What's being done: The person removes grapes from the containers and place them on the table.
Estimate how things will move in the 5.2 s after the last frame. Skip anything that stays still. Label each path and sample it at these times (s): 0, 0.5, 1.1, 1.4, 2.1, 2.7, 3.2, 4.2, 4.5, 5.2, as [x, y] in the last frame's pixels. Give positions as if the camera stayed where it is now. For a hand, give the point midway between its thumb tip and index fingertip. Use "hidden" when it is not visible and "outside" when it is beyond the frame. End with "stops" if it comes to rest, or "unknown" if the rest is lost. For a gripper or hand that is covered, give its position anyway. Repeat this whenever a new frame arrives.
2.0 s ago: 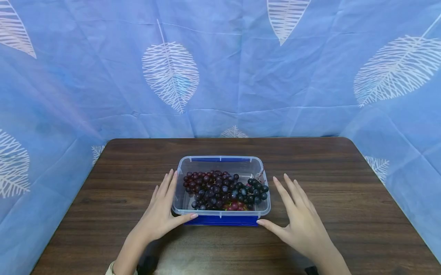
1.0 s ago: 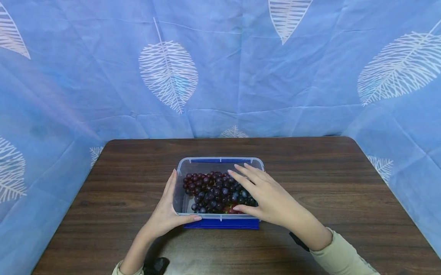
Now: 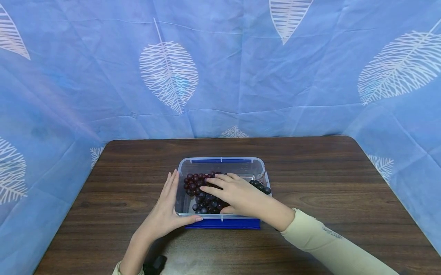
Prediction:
dark purple grape bunch: [216, 198] [216, 198] [217, 198] [217, 197] [219, 192] [224, 182] [234, 162] [268, 141] [277, 142] [284, 148]
right hand: [216, 202] [216, 204] [218, 201] [218, 199] [219, 193] [227, 180] [239, 159] [274, 138] [281, 138] [286, 142]

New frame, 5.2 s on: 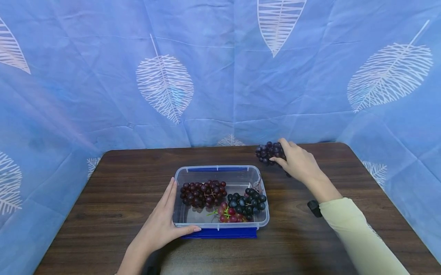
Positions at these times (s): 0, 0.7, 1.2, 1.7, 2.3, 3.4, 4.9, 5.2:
dark purple grape bunch: [278, 155] [282, 162] [285, 168] [287, 169] stops
right hand: [281, 150] [285, 151] [293, 157] [295, 160] [293, 171] [272, 172] [241, 207] [240, 209]

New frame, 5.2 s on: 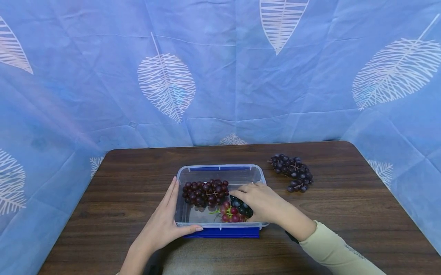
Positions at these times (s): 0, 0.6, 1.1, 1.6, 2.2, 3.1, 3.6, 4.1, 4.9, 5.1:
blue-black grape bunch: [244, 205] [243, 204] [241, 204] [241, 196] [244, 189] [265, 176] [278, 174] [299, 171] [318, 163] [323, 162]
right hand: [243, 208] [243, 208] [241, 205] [238, 193] [240, 184] [261, 170] [276, 167] [295, 160] [318, 152] [323, 151]

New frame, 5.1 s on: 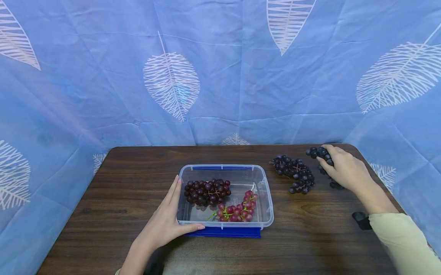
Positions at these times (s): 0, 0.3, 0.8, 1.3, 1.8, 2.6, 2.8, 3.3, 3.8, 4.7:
blue-black grape bunch: [327, 163] [331, 163] [335, 165] [335, 171] stops
right hand: [326, 153] [331, 151] [336, 154] [337, 161] [338, 162] [337, 157] [334, 157] [319, 158] [298, 162] [263, 177]

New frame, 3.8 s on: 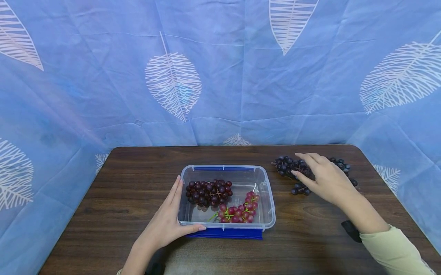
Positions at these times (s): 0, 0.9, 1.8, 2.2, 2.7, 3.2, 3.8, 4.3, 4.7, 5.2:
light red grape bunch with green stem: [240, 212] [240, 212] [240, 212] [240, 212] [234, 214] [233, 213] [232, 209] [232, 203] [233, 198] [235, 192]
right hand: [300, 164] [265, 178] [242, 209] [242, 214] [237, 214] [235, 214] [234, 208] [234, 203] [236, 197] [238, 191]

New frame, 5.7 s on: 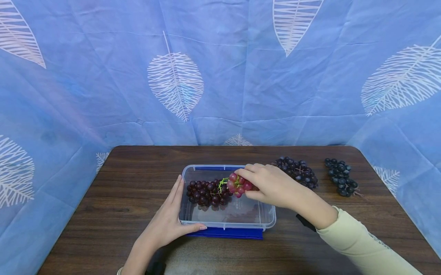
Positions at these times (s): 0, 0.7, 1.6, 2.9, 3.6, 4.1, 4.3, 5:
light red grape bunch with green stem: [243, 184] [261, 181] [293, 185] [303, 202] [300, 208] stops
right hand: [245, 184] [262, 181] [295, 185] [306, 203] [304, 208] [303, 210] [304, 211] [301, 207]

